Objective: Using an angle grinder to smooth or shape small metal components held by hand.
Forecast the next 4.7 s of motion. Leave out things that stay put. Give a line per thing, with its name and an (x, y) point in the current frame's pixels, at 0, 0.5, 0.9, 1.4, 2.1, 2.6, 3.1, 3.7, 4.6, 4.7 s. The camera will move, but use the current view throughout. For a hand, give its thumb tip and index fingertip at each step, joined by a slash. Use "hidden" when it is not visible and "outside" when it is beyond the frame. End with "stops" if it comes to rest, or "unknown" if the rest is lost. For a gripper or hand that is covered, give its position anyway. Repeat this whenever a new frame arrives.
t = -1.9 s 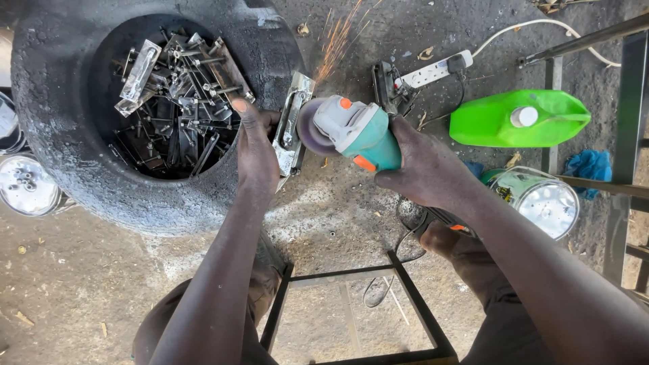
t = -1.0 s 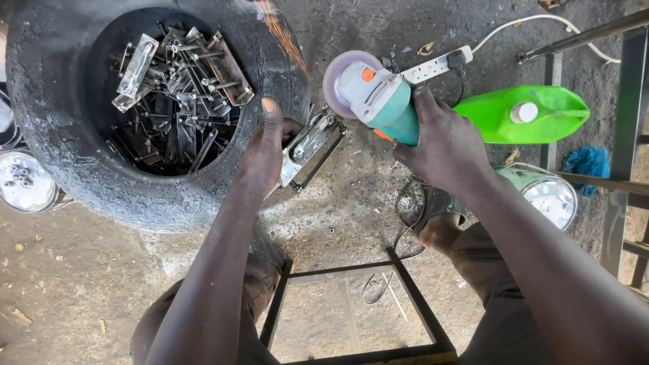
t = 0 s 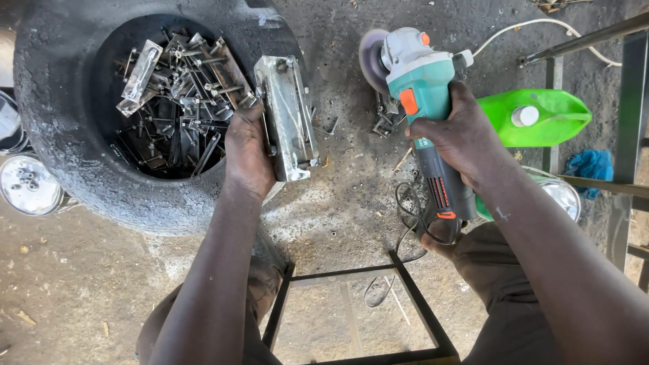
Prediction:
teal angle grinder: (424, 106) (417, 103) (397, 105) (373, 128) (392, 117) (380, 147) (376, 156) stops
metal latch bracket with bolts: (287, 118) (265, 124) (299, 128) (297, 127) (301, 128) (288, 125) (285, 129) (291, 135) (284, 134) (285, 134)
left hand: (263, 106)/(271, 92) (236, 101)/(264, 128) (268, 103)/(284, 106) (267, 102)/(296, 107) (275, 102)/(303, 113) (260, 97)/(280, 108) (263, 103)/(287, 110) (268, 108)/(288, 111) (265, 104)/(284, 101) (266, 107)/(283, 104)
right hand: (410, 131)/(428, 101) (401, 136)/(423, 94) (397, 144)/(412, 96) (383, 162)/(399, 129) (393, 152)/(413, 113) (379, 174)/(380, 137) (367, 186)/(367, 148) (365, 179)/(365, 147) (365, 181)/(362, 145) (364, 177)/(361, 141)

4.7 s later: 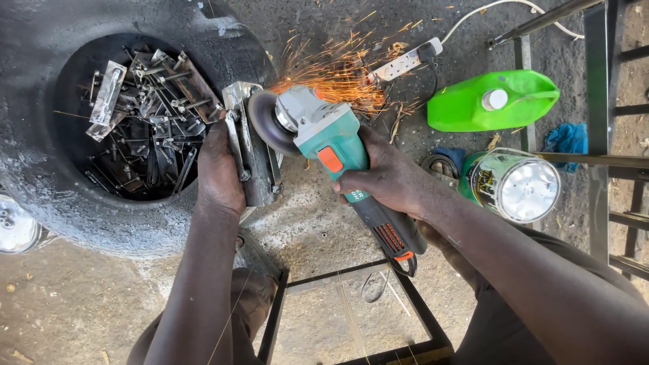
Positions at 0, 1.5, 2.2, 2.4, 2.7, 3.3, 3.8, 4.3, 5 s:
metal latch bracket with bolts: (251, 145) (244, 150) (251, 153) stops
left hand: (226, 121)/(245, 115) (225, 130)/(245, 139) (240, 139)/(252, 143) (243, 141)/(256, 145) (247, 140)/(259, 144) stops
right hand: (332, 182)/(328, 145) (345, 199)/(338, 154) (348, 198)/(340, 155) (349, 192)/(344, 148) (349, 189)/(344, 147) (345, 194)/(343, 150) (345, 195)/(343, 151) (348, 194)/(343, 154) (351, 194)/(345, 150)

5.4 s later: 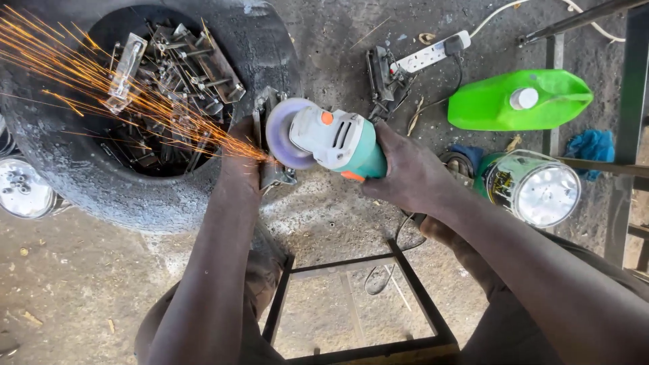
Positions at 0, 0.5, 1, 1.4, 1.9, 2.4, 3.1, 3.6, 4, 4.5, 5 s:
teal angle grinder: (355, 152) (357, 155) (357, 154) (358, 148) (357, 153) (357, 157) (372, 139) (374, 116) (374, 114) (367, 135) (359, 167)
metal latch bracket with bolts: (267, 140) (269, 142) (269, 142) (269, 137) (270, 141) (257, 124) (271, 128) (289, 119) (302, 125) (281, 114) (248, 95)
left hand: (264, 123)/(276, 124) (264, 121)/(277, 122) (264, 121)/(276, 121) (262, 124)/(275, 124) (244, 105)/(266, 104) (236, 92)/(260, 92) (245, 97)/(253, 96) (230, 88)/(271, 92) (239, 96)/(285, 96) (219, 93)/(253, 89) (218, 87)/(235, 71)
right hand: (367, 184)/(366, 143) (368, 189)/(367, 149) (367, 187)/(367, 146) (368, 182)/(369, 138) (366, 187)/(365, 142) (356, 196)/(348, 152) (356, 167)/(356, 132) (375, 157)/(387, 116) (381, 151)/(393, 112) (379, 169)/(383, 123) (375, 197)/(376, 151)

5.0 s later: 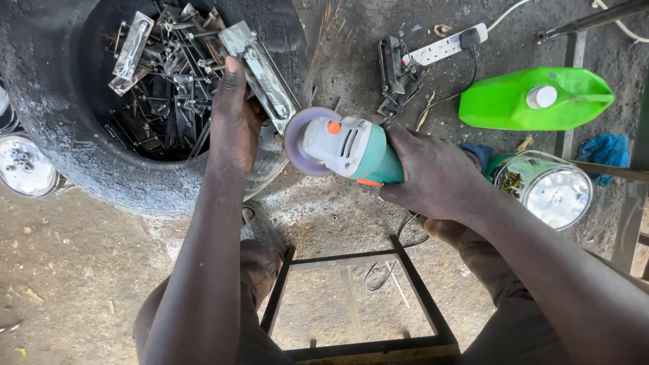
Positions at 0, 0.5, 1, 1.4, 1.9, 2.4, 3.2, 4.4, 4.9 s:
teal angle grinder: (371, 159) (403, 115) (404, 114) (408, 114) (383, 118) (373, 125) (373, 131) (377, 131) (369, 147)
metal latch bracket with bolts: (261, 78) (254, 78) (243, 90) (247, 83) (275, 93) (291, 100) (305, 109) (298, 106) (274, 95)
left hand: (232, 67)/(247, 53) (246, 72)/(249, 60) (235, 66)/(231, 73) (210, 57)/(248, 52) (251, 70)/(265, 69) (269, 74)/(282, 81) (283, 79)/(289, 100) (280, 77)/(285, 97) (248, 64)/(262, 71)
right hand: (386, 191)/(389, 144) (405, 153)/(420, 114) (399, 151)/(407, 108) (401, 150)/(414, 116) (387, 155)/(412, 121) (382, 160)/(405, 124) (385, 162)/(395, 123) (386, 164)/(398, 123) (384, 179)/(388, 133)

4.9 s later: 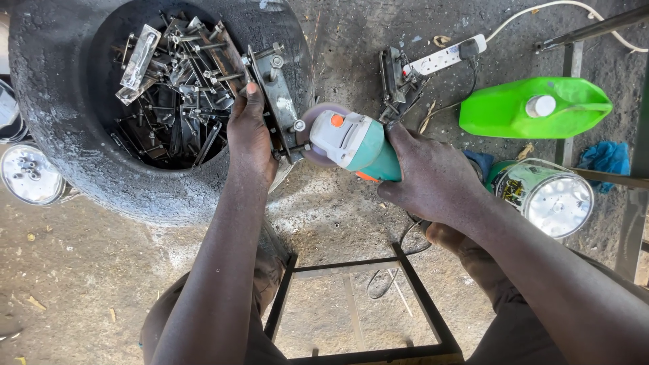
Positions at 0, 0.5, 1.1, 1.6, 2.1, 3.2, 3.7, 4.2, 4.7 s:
teal angle grinder: (371, 155) (366, 165) (379, 149) (408, 103) (417, 101) (452, 105) (542, 111) (588, 113) (570, 91)
metal latch bracket with bolts: (278, 104) (266, 101) (266, 104) (318, 125) (313, 119) (189, 74) stops
metal latch bracket with bolts: (390, 73) (390, 73) (390, 73) (390, 73) (390, 73) (390, 73) (390, 73) (396, 63) (352, 80)
left hand: (253, 75)/(266, 82) (239, 88)/(256, 88) (245, 78)/(241, 87) (304, 101)/(311, 100) (301, 100)/(314, 113) (147, 86)/(153, 70) (337, 107)/(342, 114) (391, 84)/(389, 92) (330, 58)/(333, 66)
right hand: (386, 186)/(389, 141) (385, 199)/(381, 154) (399, 184)/(405, 144) (417, 146)/(434, 107) (410, 138)/(437, 103) (433, 120)/(447, 89) (520, 133)/(533, 98) (562, 138)/(566, 95) (545, 114)/(560, 82)

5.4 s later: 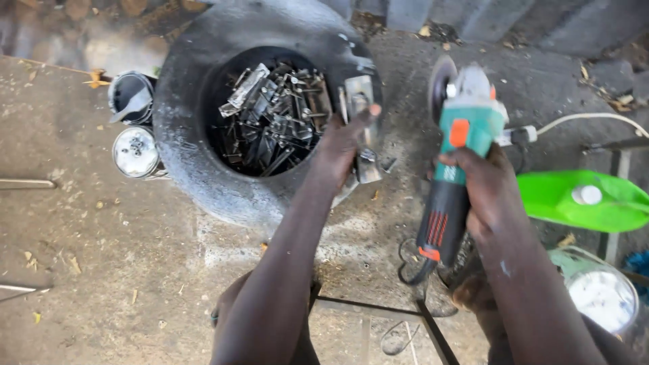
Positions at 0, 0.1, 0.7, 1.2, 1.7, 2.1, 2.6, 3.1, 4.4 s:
teal angle grinder: (461, 152) (448, 170) (454, 179) (457, 181) (418, 195) (412, 189) (410, 193) (410, 193) (412, 183)
metal latch bracket with bolts: (360, 129) (356, 132) (350, 122) (344, 123) (347, 127) (356, 134) (358, 134) (357, 131) (355, 144)
left hand: (374, 114)/(361, 113) (385, 103)/(366, 103) (372, 114)/(344, 109) (359, 111)/(337, 111) (330, 97)/(341, 104) (346, 102)/(355, 105) (342, 104)/(354, 106) (340, 99)/(353, 103) (340, 123)/(347, 126)
right hand: (438, 154)/(453, 144) (431, 172)/(445, 163) (430, 180)/(443, 170) (435, 183)/(446, 173) (402, 209)/(417, 185) (393, 208)/(404, 177) (397, 214)/(403, 182) (399, 215)/(400, 185) (405, 208)/(415, 179)

